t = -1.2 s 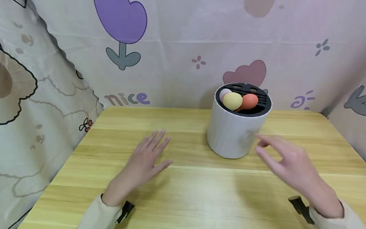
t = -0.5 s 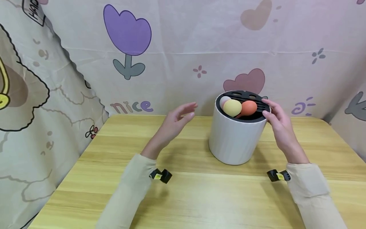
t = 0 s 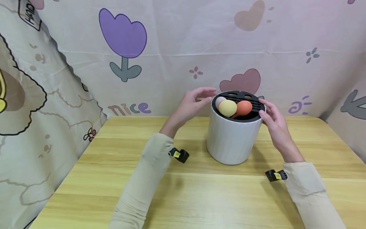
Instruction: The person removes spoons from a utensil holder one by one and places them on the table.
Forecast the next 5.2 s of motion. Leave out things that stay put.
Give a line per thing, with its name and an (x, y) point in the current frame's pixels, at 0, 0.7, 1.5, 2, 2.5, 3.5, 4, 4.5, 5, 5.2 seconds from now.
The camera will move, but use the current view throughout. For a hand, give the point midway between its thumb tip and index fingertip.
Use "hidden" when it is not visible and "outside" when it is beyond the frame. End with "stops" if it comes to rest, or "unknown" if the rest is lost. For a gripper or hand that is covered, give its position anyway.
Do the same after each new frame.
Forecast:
dark blue long-handled spoon: hidden hidden (220, 101) (217, 83) (205, 67) (181, 110) (176, 124) (176, 132) (187, 135) (190, 138)
left hand: (211, 95) (218, 102) (214, 102) (210, 82) (195, 65) (174, 106) (170, 124) (171, 130) (182, 134) (185, 137)

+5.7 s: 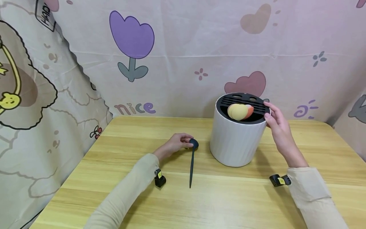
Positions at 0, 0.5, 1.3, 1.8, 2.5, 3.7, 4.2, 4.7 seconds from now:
left hand: (190, 142) (189, 143) (189, 141) (189, 141) (189, 138) (204, 117) (220, 108) (228, 109)

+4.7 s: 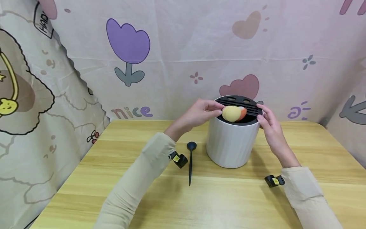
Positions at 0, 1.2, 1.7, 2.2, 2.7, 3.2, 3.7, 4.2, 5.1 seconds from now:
pink long-handled spoon: hidden (225, 104) (223, 96) (214, 79) (204, 90) (191, 118) (184, 127) (180, 131) (178, 137)
left hand: (222, 111) (218, 104) (215, 94) (205, 77) (197, 84) (187, 115) (180, 125) (175, 129) (174, 135)

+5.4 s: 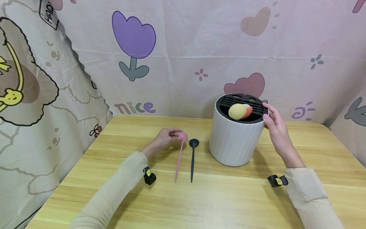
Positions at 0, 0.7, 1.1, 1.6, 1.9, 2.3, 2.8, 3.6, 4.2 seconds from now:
left hand: (178, 136) (179, 140) (179, 141) (179, 140) (179, 140) (179, 139) (179, 139) (194, 125) (220, 111)

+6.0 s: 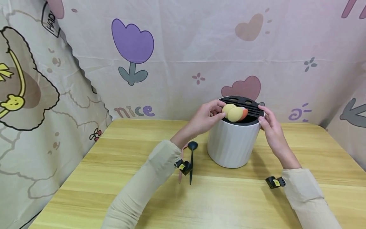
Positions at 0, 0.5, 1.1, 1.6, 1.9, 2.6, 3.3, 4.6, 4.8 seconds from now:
yellow long-handled spoon: (229, 110) (228, 102) (228, 97) (225, 88) (220, 84) (208, 110) (193, 131) (171, 141) (172, 141)
left hand: (224, 111) (222, 101) (221, 95) (216, 87) (209, 84) (201, 108) (187, 131) (167, 141) (167, 141)

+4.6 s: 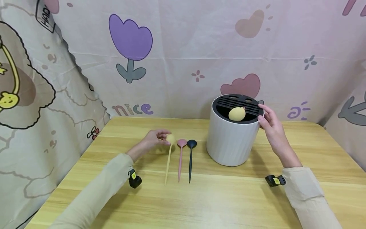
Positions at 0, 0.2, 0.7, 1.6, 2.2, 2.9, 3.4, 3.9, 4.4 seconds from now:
left hand: (166, 139) (166, 139) (167, 141) (166, 143) (166, 143) (166, 141) (174, 131) (190, 127) (221, 114)

